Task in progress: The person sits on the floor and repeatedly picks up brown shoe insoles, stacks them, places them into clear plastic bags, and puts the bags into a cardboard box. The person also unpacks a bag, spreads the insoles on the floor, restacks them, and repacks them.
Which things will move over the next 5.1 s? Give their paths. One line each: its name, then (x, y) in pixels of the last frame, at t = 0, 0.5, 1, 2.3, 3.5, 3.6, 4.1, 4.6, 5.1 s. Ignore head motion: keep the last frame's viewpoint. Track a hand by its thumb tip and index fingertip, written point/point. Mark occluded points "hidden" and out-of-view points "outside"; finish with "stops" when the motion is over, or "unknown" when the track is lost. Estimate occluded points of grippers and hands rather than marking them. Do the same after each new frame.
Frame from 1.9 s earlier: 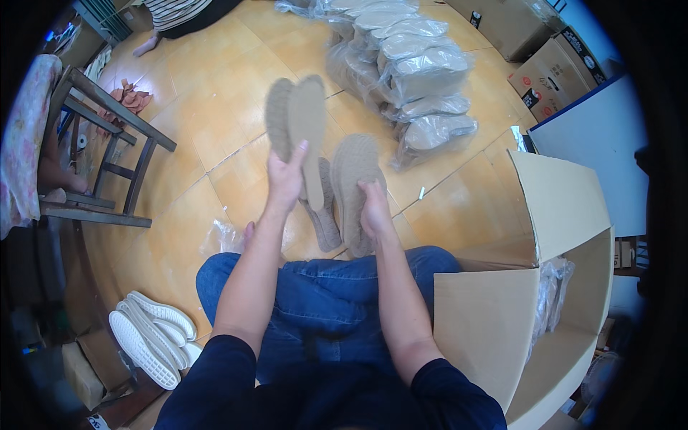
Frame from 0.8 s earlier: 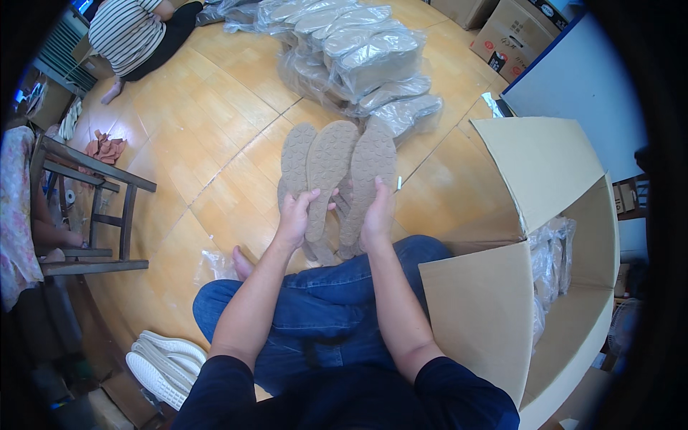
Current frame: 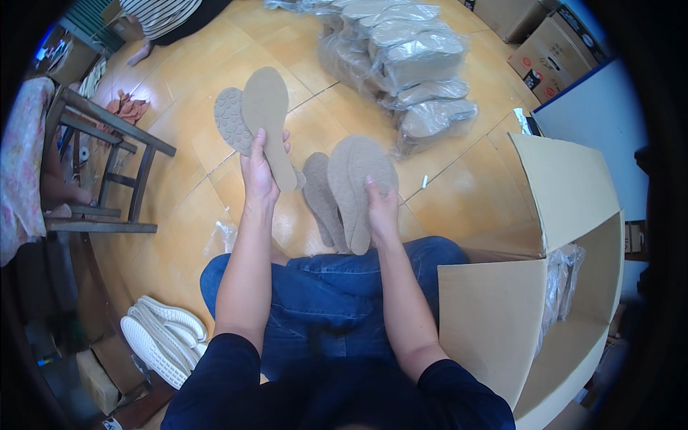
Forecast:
stack of brown insoles: (258, 120) (319, 141) (324, 190) (303, 248) stops
stack of brown insoles: (360, 191) (369, 195) (374, 195) (238, 95) (354, 216) (351, 217) (356, 230) (355, 228) (350, 231)
left hand: (261, 132)/(265, 124) (318, 147)/(324, 142) (324, 185)/(304, 178) (226, 166)/(250, 145) (345, 236)/(364, 185) (340, 237)/(361, 187) (361, 239)/(360, 195) (353, 238)/(362, 197) (361, 242)/(358, 199)
right hand: (370, 179)/(371, 171) (367, 175)/(393, 160) (384, 187)/(416, 183) (161, 89)/(196, 56) (468, 184)/(441, 146) (489, 148)/(476, 119) (410, 221)/(415, 198) (483, 142)/(474, 115) (475, 152)/(470, 112)

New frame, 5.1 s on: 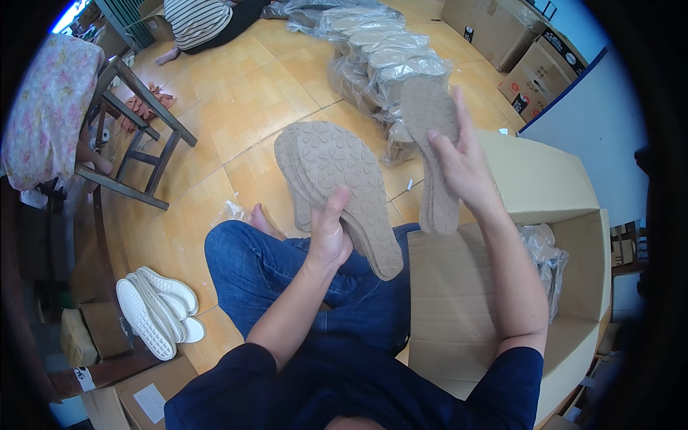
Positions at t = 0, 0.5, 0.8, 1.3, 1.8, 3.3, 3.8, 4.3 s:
stack of brown insoles: (337, 188) (333, 187) (331, 185) (341, 174) (346, 177) (353, 165) (366, 110) (391, 118)
left hand: (343, 189)/(344, 166) (334, 188)/(340, 163) (331, 186)/(331, 163) (339, 188)/(334, 161) (333, 183)/(331, 163) (336, 187)/(331, 169) (359, 176)/(359, 166) (382, 170)/(384, 158)
right hand: (422, 122)/(422, 102) (424, 122)/(428, 106) (380, 167)/(389, 138) (373, 173)/(390, 131) (360, 188)/(378, 133) (367, 174)/(385, 137) (351, 141)/(378, 103) (384, 99)/(402, 80)

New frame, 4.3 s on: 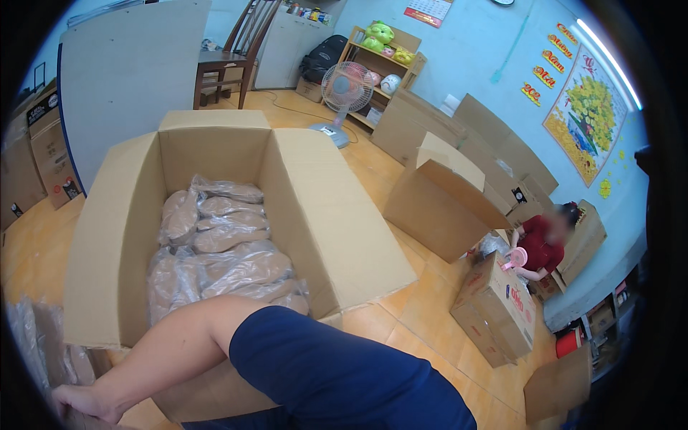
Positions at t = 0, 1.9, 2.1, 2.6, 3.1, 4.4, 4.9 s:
stack of brown insoles: (84, 420) hidden (78, 418) outside hidden hidden hidden

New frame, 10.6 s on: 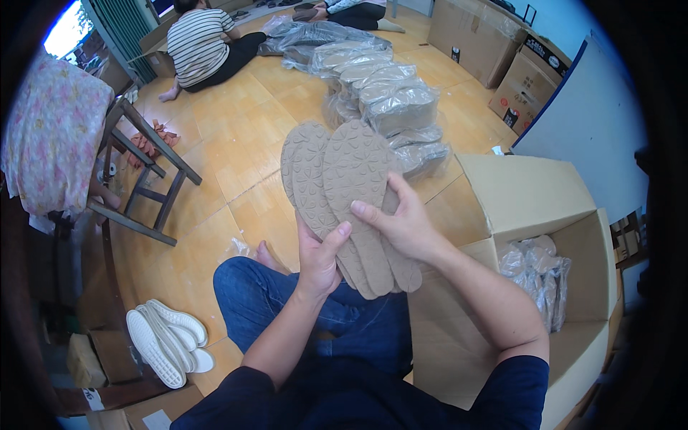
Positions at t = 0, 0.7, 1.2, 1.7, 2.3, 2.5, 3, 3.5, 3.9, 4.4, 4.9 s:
stack of brown insoles: (359, 217) (359, 217) (359, 217) (359, 217) (359, 217) (359, 217) (355, 221) (354, 222) (344, 228) (333, 218) (340, 223)
stack of brown insoles: (346, 199) (407, 177) (404, 183) (403, 181) (361, 190) (396, 182) (360, 230) (301, 216) (312, 218) stops
left hand: (340, 221)/(321, 186) (317, 217)/(315, 186) (316, 210)/(320, 184) (308, 203)/(322, 181) (315, 205)/(323, 181) (298, 208)/(308, 183) (347, 224)/(354, 204) (312, 221)/(283, 195) (326, 225)/(299, 197) (319, 219)/(293, 192) (325, 216)/(297, 193)
right hand: (359, 204)/(358, 172) (399, 166)/(409, 145) (389, 169)/(404, 142) (387, 174)/(397, 154) (370, 191)/(383, 159) (390, 171)/(395, 152) (361, 208)/(387, 168) (358, 198)/(381, 191) (345, 217)/(364, 213) (334, 212)/(353, 194) (328, 215)/(356, 191)

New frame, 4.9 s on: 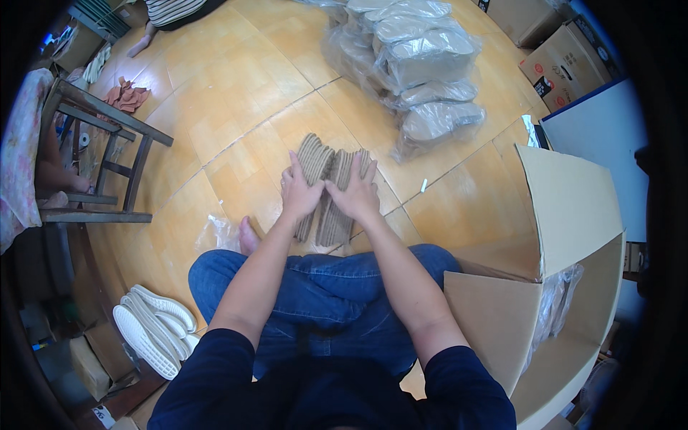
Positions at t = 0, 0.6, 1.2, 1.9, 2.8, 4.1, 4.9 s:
stack of brown insoles: (341, 197) (340, 191) (335, 191) (346, 197) (344, 203) (338, 205) (357, 322)
stack of brown insoles: (311, 181) (307, 183) (308, 178) (329, 179) (330, 184) (281, 212) (352, 266)
left hand: (322, 182)/(286, 153) (349, 204)/(316, 153) (338, 212)/(310, 162) (347, 220)/(328, 160) (336, 226)/(340, 168) (267, 245)/(302, 170) (334, 319)/(312, 207)
right hand: (326, 184)/(362, 153) (349, 165)/(377, 157) (346, 153)/(357, 150) (344, 150)/(356, 134) (345, 154)/(351, 160) (402, 110)/(358, 111) (351, 339)/(340, 215)

